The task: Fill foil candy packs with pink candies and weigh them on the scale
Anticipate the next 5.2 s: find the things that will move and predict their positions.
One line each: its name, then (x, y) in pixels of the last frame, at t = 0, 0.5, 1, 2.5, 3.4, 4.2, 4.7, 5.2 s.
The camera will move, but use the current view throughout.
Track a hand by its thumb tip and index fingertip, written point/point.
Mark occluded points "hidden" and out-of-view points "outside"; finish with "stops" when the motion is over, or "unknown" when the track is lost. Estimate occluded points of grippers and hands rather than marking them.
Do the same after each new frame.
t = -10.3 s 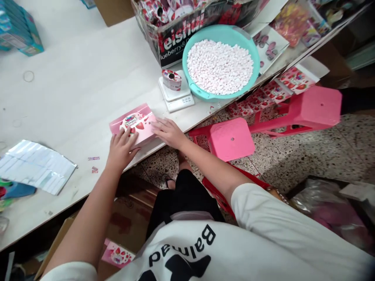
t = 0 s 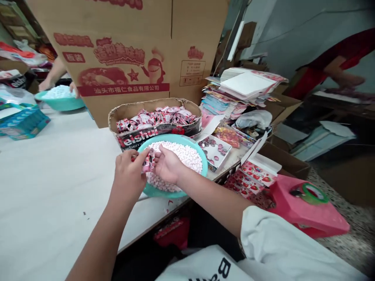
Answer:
pink foil candy pack: (149, 162) (154, 148) (155, 159) (113, 156) (118, 154) (118, 154) (118, 154) (107, 168)
left hand: (139, 168)/(147, 150) (151, 155)/(160, 146) (146, 165)/(156, 152) (119, 166)/(111, 159) (137, 193)/(104, 183) (139, 189)/(104, 183) (109, 193)/(76, 190) (99, 182)/(97, 178)
right hand: (158, 147)/(149, 151) (154, 147)/(151, 144) (153, 147)/(148, 148) (160, 146)/(156, 140) stops

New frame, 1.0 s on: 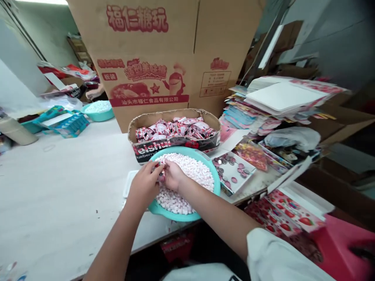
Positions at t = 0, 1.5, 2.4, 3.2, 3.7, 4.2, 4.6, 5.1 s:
pink foil candy pack: (162, 174) (125, 165) (128, 165) (128, 165) (128, 165) (120, 175) (121, 176) (123, 181)
left hand: (153, 178)/(164, 166) (130, 174)/(126, 166) (144, 202)/(118, 186) (146, 199)/(117, 187) (120, 198)/(94, 190) (113, 185)/(113, 181) (117, 184)/(113, 174) (118, 184)/(115, 172)
right hand: (163, 159)/(157, 160) (170, 159)/(167, 152) (170, 157)/(166, 152) (169, 157)/(166, 154) stops

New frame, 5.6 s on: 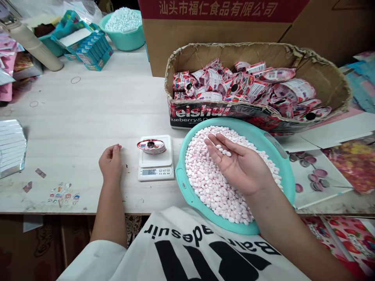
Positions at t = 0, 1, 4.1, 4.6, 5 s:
left hand: (116, 147)/(119, 146) (118, 147)/(117, 145) (116, 150)/(118, 150) (115, 156)/(114, 147) (118, 155)/(119, 147)
right hand: (223, 143)/(220, 134) (215, 144)/(216, 135) (218, 160)/(213, 160) (222, 158)/(217, 154) (222, 149)/(218, 146)

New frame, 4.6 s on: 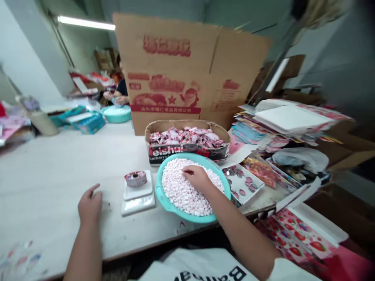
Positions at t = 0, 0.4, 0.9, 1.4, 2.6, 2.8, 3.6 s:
right hand: (185, 173)/(182, 172) (182, 166)/(181, 166) (139, 173)/(136, 177) (143, 172)/(137, 177) (191, 178)/(188, 176) (188, 176)/(184, 175) (140, 175)/(136, 178)

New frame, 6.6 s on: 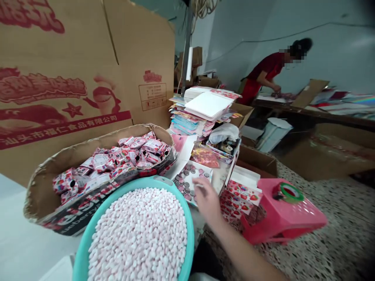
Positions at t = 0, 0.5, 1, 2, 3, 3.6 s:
small round pink cap: hidden (185, 184) outside outside hidden hidden
right hand: (191, 188)/(185, 182) (184, 185)/(180, 184) outside outside outside unknown

